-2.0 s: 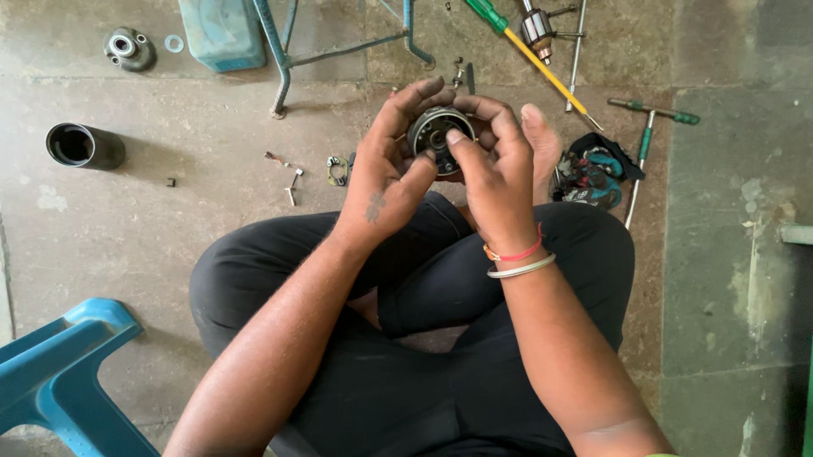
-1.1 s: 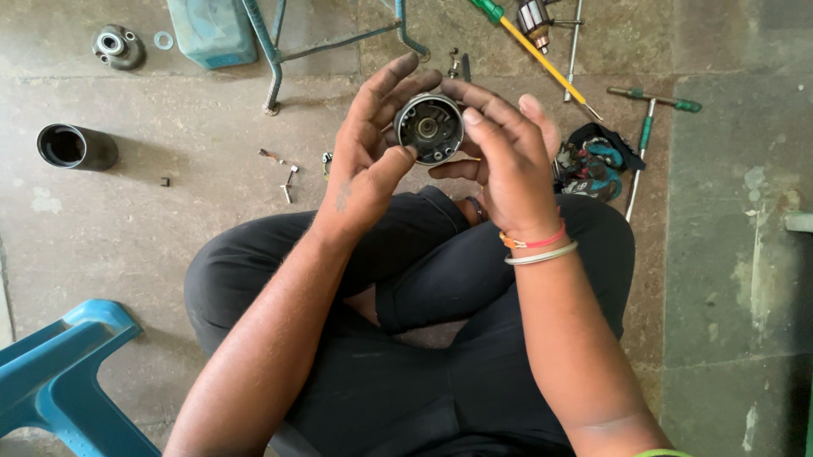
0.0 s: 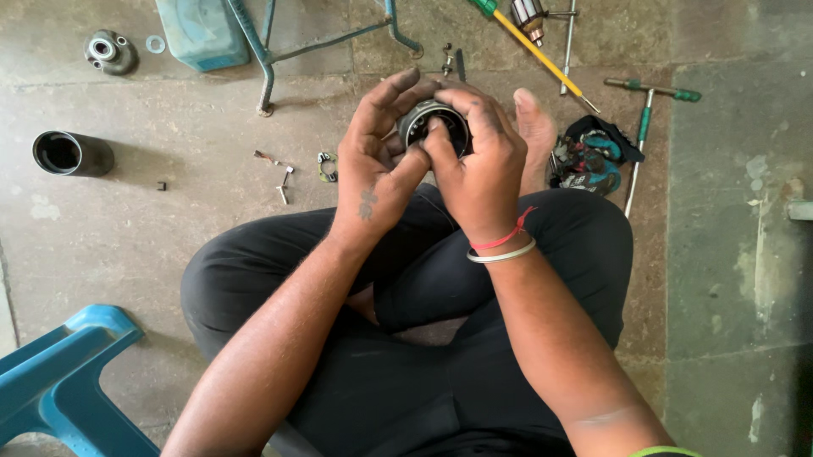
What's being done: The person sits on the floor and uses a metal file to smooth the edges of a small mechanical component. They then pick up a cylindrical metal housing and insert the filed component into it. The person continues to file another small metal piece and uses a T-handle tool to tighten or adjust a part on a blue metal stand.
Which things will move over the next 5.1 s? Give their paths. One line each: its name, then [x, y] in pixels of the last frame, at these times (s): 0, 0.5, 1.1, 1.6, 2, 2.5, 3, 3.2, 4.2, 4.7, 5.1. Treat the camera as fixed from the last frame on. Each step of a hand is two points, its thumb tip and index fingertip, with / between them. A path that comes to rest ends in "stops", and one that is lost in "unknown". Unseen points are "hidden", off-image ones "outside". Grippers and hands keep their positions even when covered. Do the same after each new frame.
round silver metal housing: [434, 131] [430, 129] [430, 129] [429, 122] [434, 123] [433, 124] [440, 125] [442, 127] [432, 120] [431, 109] [440, 112]
left hand: [426, 143]/[407, 73] [422, 142]/[401, 75] [421, 141]/[397, 77] [399, 138]/[397, 70] [404, 148]/[404, 66] [406, 151]/[404, 65] [417, 153]/[410, 65] [422, 154]/[416, 69] [418, 149]/[398, 71] [424, 144]/[397, 71] [437, 154]/[411, 70]
right hand: [436, 119]/[445, 94] [432, 118]/[440, 94] [437, 116]/[440, 93] [447, 121]/[444, 77] [463, 117]/[451, 75] [472, 125]/[455, 83] [450, 128]/[452, 82] [450, 121]/[459, 83] [446, 110]/[445, 74] [446, 113]/[469, 95] [445, 114]/[481, 74]

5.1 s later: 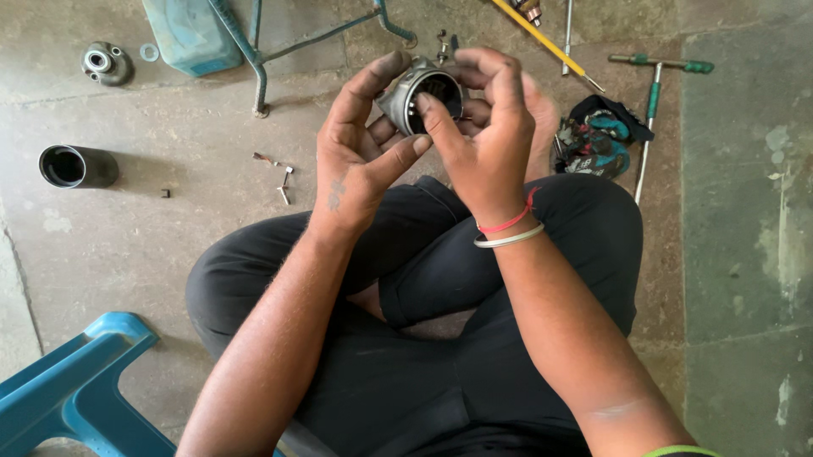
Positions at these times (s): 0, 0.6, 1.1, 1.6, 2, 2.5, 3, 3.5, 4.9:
round silver metal housing: [422, 100] [422, 109] [420, 107] [424, 103] [419, 104] [424, 103] [423, 106] [412, 111] [426, 123]
left hand: [422, 144]/[388, 58] [426, 153]/[405, 65] [425, 153]/[398, 69] [420, 148]/[399, 67] [407, 139]/[394, 60] [413, 148]/[396, 61] [413, 147]/[396, 59] [402, 144]/[402, 57] [421, 153]/[409, 62]
right hand: [426, 101]/[461, 56] [426, 95]/[434, 63] [424, 95]/[435, 64] [431, 91]/[442, 60] [437, 111]/[440, 62] [456, 101]/[448, 73] [472, 95]/[454, 72] [446, 109]/[439, 82] [430, 118]/[443, 91]

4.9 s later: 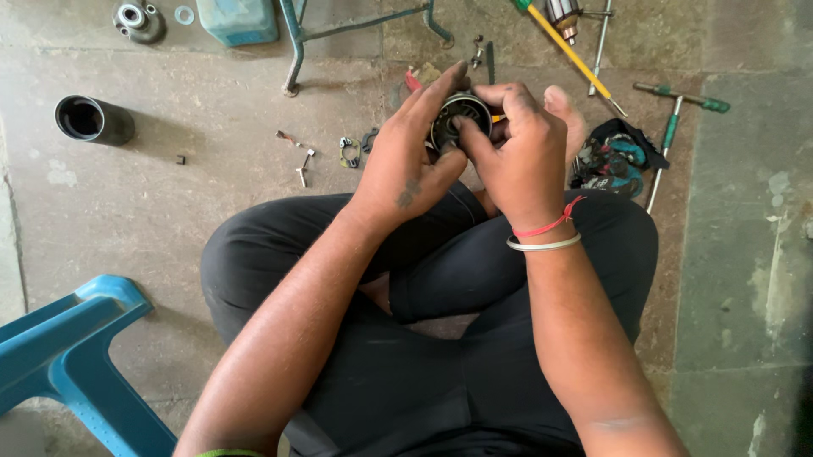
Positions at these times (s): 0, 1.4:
left hand: [451, 152]/[453, 62] [452, 162]/[446, 86]
right hand: [463, 119]/[480, 94] [455, 125]/[455, 99]

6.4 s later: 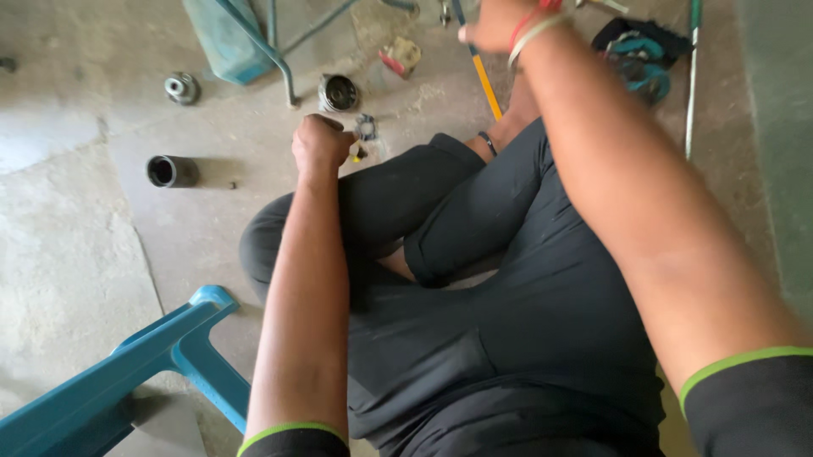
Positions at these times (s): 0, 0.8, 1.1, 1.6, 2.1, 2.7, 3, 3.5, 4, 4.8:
yellow brush holder plate: [356, 152] [340, 180] [340, 241] [356, 125] [389, 99] [417, 105] [421, 102] [381, 74] [379, 72] [360, 88]
left hand: [358, 133]/[342, 138] [349, 223]/[364, 174] [262, 266]/[334, 238] [276, 145]/[334, 114] [337, 107]/[375, 101] [363, 117]/[393, 110] [359, 116]/[397, 108] [334, 87]/[401, 132] [372, 131]/[374, 93] [365, 118]/[365, 94]
right hand: [476, 36]/[485, 12] [391, 201]/[363, 147] [389, 226]/[354, 158] [403, 86]/[386, 45] [425, 48]/[416, 40] [456, 54]/[449, 51] [462, 47]/[456, 51] [393, 49]/[433, 59] [394, 28]/[439, 62] [368, 67]/[406, 79]

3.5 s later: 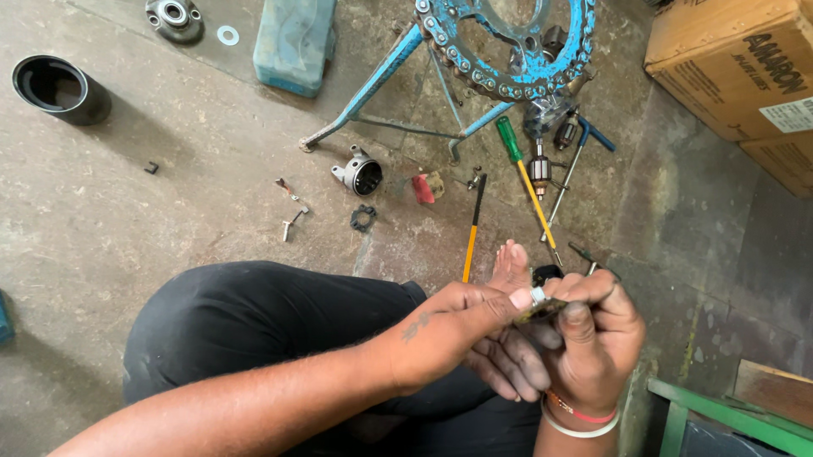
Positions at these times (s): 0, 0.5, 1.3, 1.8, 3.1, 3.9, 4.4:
yellow brush holder plate: [542, 305] [533, 296] [513, 295] [445, 203] [437, 185] [436, 190] [436, 178]
orange and black flat file blade: [474, 228] [474, 228] [474, 228] [474, 228] [466, 257] [470, 264] [518, 223]
left hand: [518, 295]/[536, 350] [513, 333]/[523, 306] [516, 323]/[519, 304] [454, 215]/[447, 209] [421, 197]/[436, 186] [428, 203]/[423, 175] [424, 194]/[434, 184]
right hand: [574, 308]/[567, 314] [573, 292]/[574, 322] [546, 300]/[551, 317] [481, 225]/[489, 225] [451, 232]/[467, 239] [460, 234]/[461, 232] [509, 199]/[506, 199]

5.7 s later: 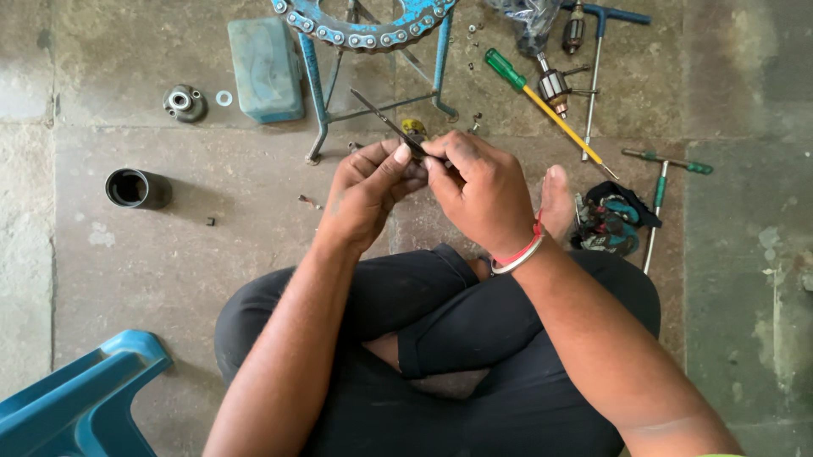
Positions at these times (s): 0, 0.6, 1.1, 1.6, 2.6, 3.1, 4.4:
yellow brush holder plate: [414, 136] [395, 129] [403, 136] [403, 141] [371, 114] [381, 123] [404, 130]
left hand: [396, 146]/[409, 147] [383, 135]/[399, 139] [383, 145]/[398, 146] [380, 143]/[389, 148] [357, 133]/[373, 131] [367, 149]/[386, 123] [392, 152]/[399, 138]

